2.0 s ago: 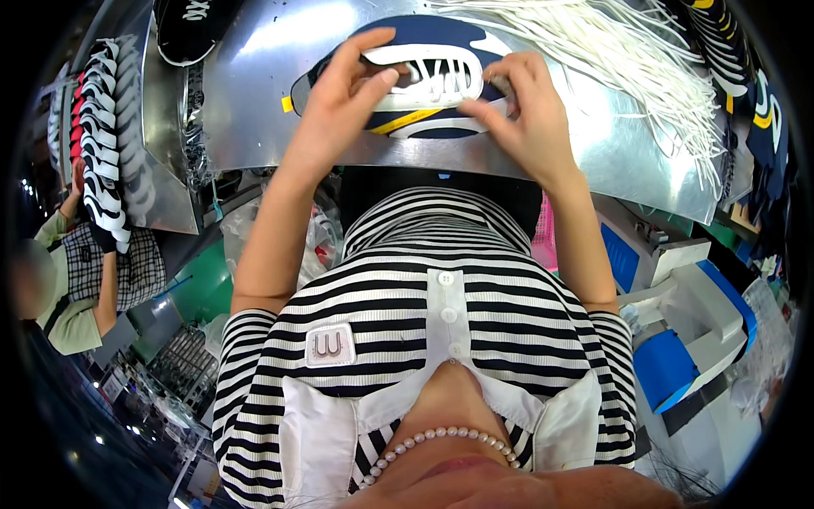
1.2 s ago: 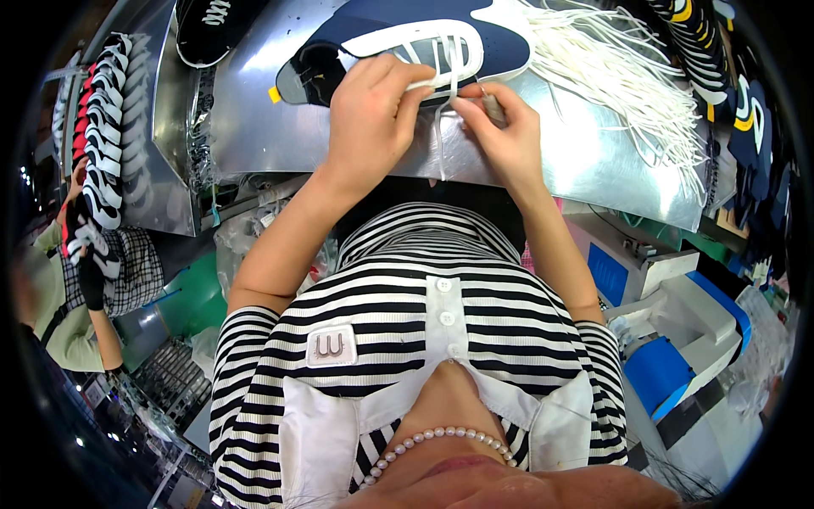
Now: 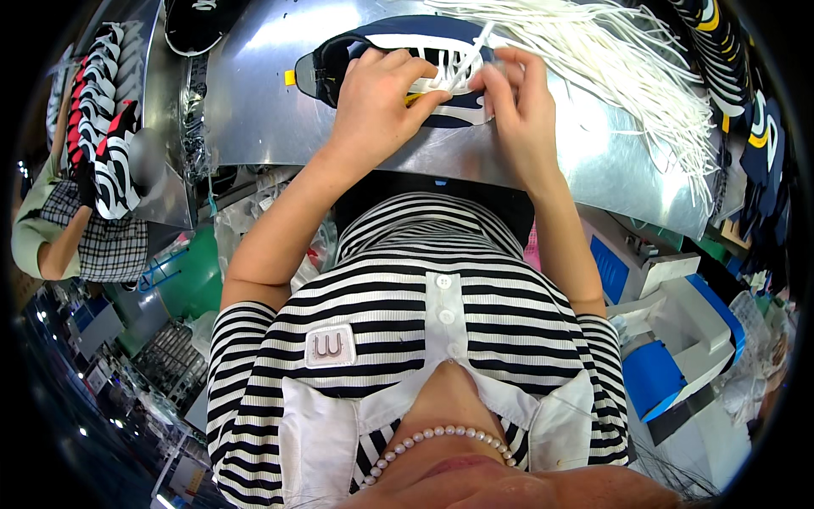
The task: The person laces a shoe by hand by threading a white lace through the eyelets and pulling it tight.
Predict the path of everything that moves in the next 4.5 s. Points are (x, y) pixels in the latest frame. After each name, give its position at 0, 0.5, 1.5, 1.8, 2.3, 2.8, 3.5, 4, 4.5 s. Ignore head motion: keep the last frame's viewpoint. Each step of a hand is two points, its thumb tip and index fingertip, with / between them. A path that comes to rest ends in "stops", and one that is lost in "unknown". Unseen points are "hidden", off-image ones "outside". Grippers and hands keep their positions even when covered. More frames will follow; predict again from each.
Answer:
navy and white shoe upper: (407, 66) (413, 69) (419, 74) (424, 72) (415, 77) (411, 82) (407, 92) (392, 93) (415, 97)
white shoelace: (458, 70) (462, 70) (459, 74) (462, 73) (454, 82) (450, 86) (449, 97) (434, 105) (449, 135)
left hand: (441, 97)/(429, 74) (444, 104)/(429, 83) (445, 106)/(428, 87) (446, 109)/(431, 92) (436, 119)/(431, 111) (433, 126)/(431, 114) (434, 135)/(430, 114) (424, 136)/(429, 124) (427, 151)/(437, 142)
right hand: (482, 73)/(489, 60) (468, 118)/(471, 109) (466, 121)/(481, 116) (465, 118)/(475, 117) (454, 113)/(467, 114) (456, 119)/(470, 116) (459, 123)/(470, 111) (482, 152)/(499, 138) (452, 122)/(452, 108)

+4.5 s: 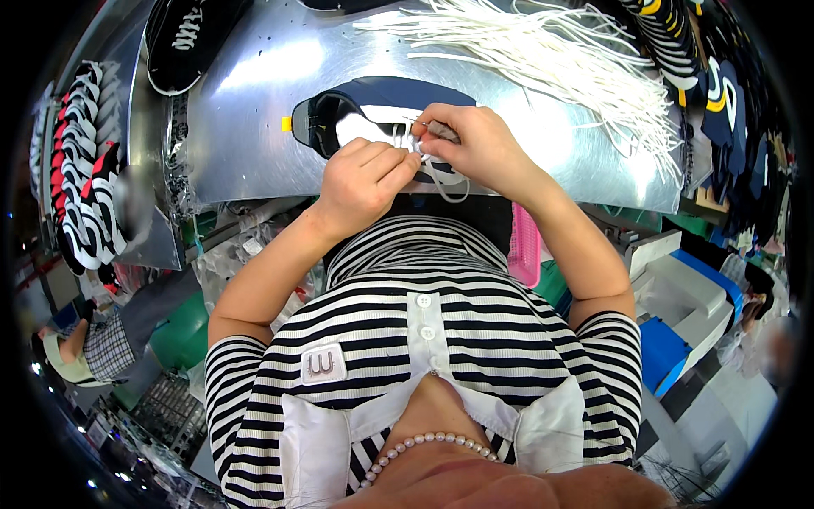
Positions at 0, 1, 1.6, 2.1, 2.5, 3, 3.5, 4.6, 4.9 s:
navy and white shoe upper: (388, 121) (384, 131) (382, 133) (380, 131) (392, 141) (397, 134) (395, 132) (406, 106) (391, 111)
white shoelace: (422, 153) (406, 134) (417, 131) (407, 140) (415, 144) (421, 140) (421, 135) (432, 104) (420, 107)
small metal lacing awl: (440, 130) (451, 106) (438, 106) (445, 105) (450, 104) (457, 102) (473, 102) (471, 115) (470, 119)
left hand: (404, 170)/(412, 160) (392, 103)/(383, 90) (408, 121)/(382, 87) (398, 118)/(392, 86) (398, 118)/(406, 92) (408, 129)/(402, 79) (399, 141)/(406, 96) (401, 86)/(402, 67) (394, 142)/(386, 93)
right hand: (424, 140)/(422, 127) (424, 133)/(419, 121) (433, 109)/(440, 101) (414, 113)/(423, 90) (430, 112)/(443, 103) (441, 102)/(447, 95) (444, 105)/(446, 91) (403, 177)/(401, 168) (448, 124)/(441, 90)

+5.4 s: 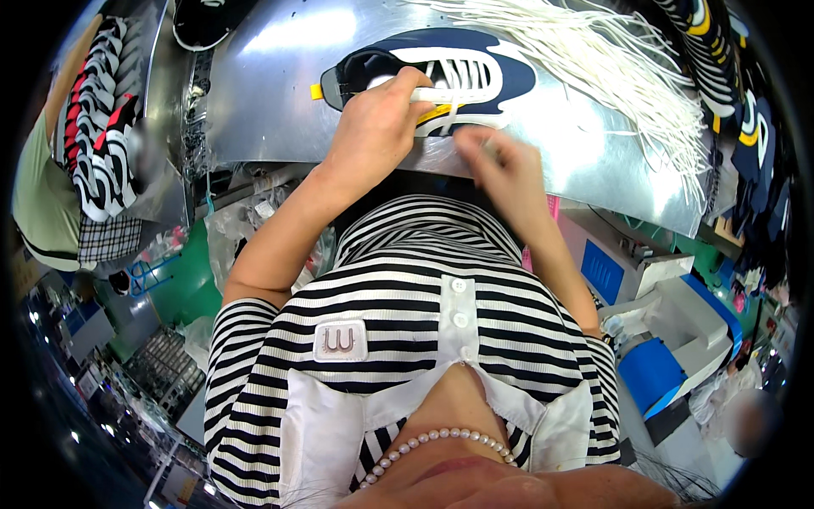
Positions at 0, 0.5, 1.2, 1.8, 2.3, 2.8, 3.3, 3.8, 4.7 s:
navy and white shoe upper: (430, 79) (432, 76) (436, 73) (445, 78) (435, 110) (438, 112) (428, 114) (261, 26) (225, 5)
white shoelace: (452, 84) (450, 82) (459, 89) (456, 84) (464, 107) (473, 114) (465, 117) (388, 67) (222, 6)
small metal lacing awl: (500, 100) (492, 93) hidden hidden hidden hidden (515, 92) (486, 54) (477, 82)
left hand: (430, 105)/(423, 88) (440, 113)/(431, 90) (451, 111)/(440, 91) (448, 133)/(456, 111) (446, 149)/(439, 131) (435, 130)/(450, 129) (355, 160)/(352, 131) (268, 42)/(261, 25) outside
right hand: (452, 155)/(455, 152) (458, 83)/(460, 89) (467, 123)/(475, 124) (455, 114)/(465, 115) (499, 81)/(503, 74) (498, 82)/(498, 76) (494, 85)/(497, 78) (474, 53)/(475, 39) (446, 87)/(445, 73)

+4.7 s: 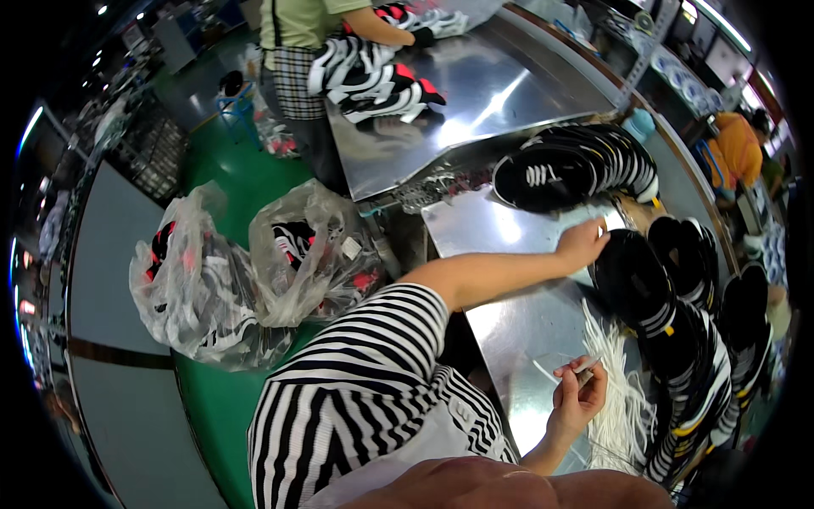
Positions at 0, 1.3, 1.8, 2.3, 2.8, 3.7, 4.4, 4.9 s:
navy and white shoe upper: (632, 280) (523, 328) (579, 351) (580, 347) (575, 343) (550, 327) (555, 324) (582, 325)
white shoelace: (560, 373) (553, 355) (558, 398) (557, 383) (556, 384) (540, 386) (546, 376) (573, 367)
small metal lacing awl: (581, 378) hidden (581, 409) (569, 397) (576, 406) hidden hidden hidden
left hand: (607, 241)/(601, 234) (570, 343)/(562, 350) (587, 371)/(585, 378) (588, 361)/(581, 370) (581, 364)/(575, 368) (555, 361)/(553, 364) (535, 352)/(544, 343) (552, 355)/(570, 352)
right hand: (570, 367)/(577, 363) (560, 331)/(564, 329) (581, 390)/(592, 393) (568, 380)/(582, 385) (576, 389)/(583, 389) (559, 383)/(571, 386) (566, 375)/(568, 376) (578, 370)/(575, 372)

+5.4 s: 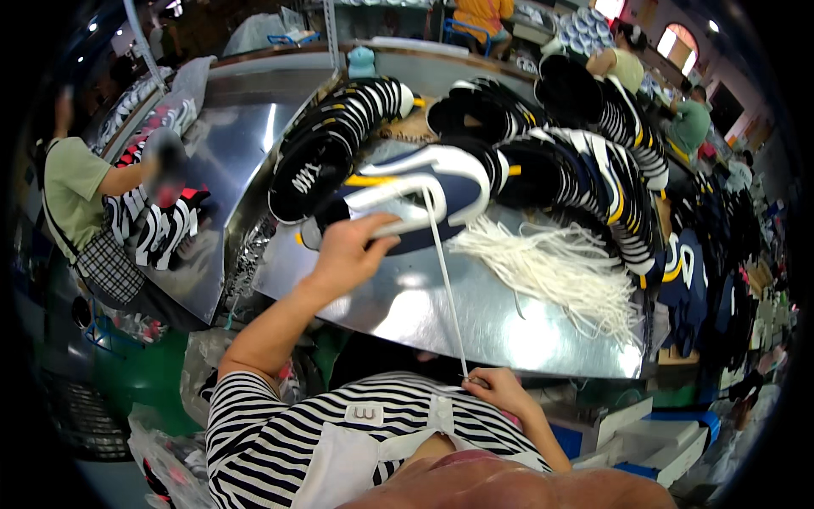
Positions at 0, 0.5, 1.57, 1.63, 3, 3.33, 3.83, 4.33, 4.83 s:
navy and white shoe upper: (401, 197) (413, 284) (416, 279) (416, 279) (421, 258) (411, 266) (412, 273) (408, 277) (431, 292)
white shoelace: (448, 282) (456, 297) (444, 280) (445, 280) (436, 315) (435, 324) (424, 327) (422, 325) (316, 242)
small metal lacing awl: hidden (477, 292) hidden hidden (496, 301) (490, 280) (488, 282) (480, 294) (505, 304)
left hand: (399, 243)/(399, 223) (414, 297)/(417, 283) (440, 284)/(430, 280) (440, 284)/(431, 280) (414, 290)/(429, 265) (422, 286)/(433, 279) (422, 278)/(419, 281) (425, 282)/(424, 281) (245, 193)/(241, 193)
right hand: (464, 383)/(467, 380) (457, 287)/(458, 282) (448, 301)/(450, 301) (448, 302)/(451, 302) (472, 302)/(482, 287) (463, 281)/(477, 267) (464, 277)/(473, 271) (459, 291)/(470, 284) (482, 300)/(488, 295)

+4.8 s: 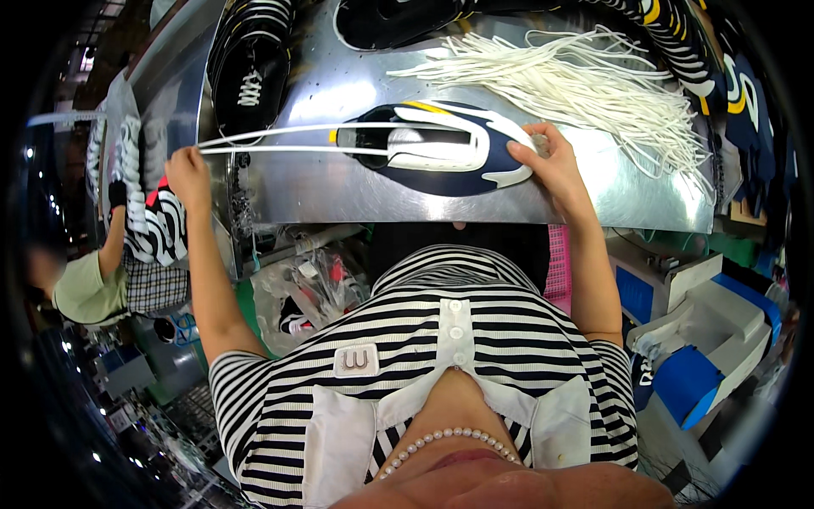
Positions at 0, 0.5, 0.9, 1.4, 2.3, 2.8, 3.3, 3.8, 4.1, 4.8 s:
navy and white shoe upper: (439, 148) (434, 141) (420, 155) (417, 153) (415, 153) (414, 150) (419, 157) stops
white shoelace: (299, 139) (461, 140) (455, 147) (451, 163) (446, 168) (449, 151) (406, 149) (447, 158) (447, 159) (430, 165)
small metal lacing awl: (539, 144) (497, 138) (484, 124) (469, 145) hidden hidden hidden hidden hidden (446, 163)
left hand: (202, 141)/(200, 143) (448, 117)/(450, 109) (429, 132)/(428, 146) (445, 144)/(438, 140) (436, 147)/(440, 162) (438, 151)/(435, 144) (338, 165)/(328, 153) (427, 174)/(415, 157) (430, 177)/(420, 161) (433, 191)/(430, 182)
right hand: (507, 145)/(516, 134) (474, 132)/(473, 121) (462, 125)/(460, 116) (453, 153)/(468, 132) (450, 142)/(458, 118) (454, 117)/(456, 113) (462, 108)/(468, 101) (455, 186)/(461, 168) (451, 186)/(461, 170) (440, 170)/(436, 161)

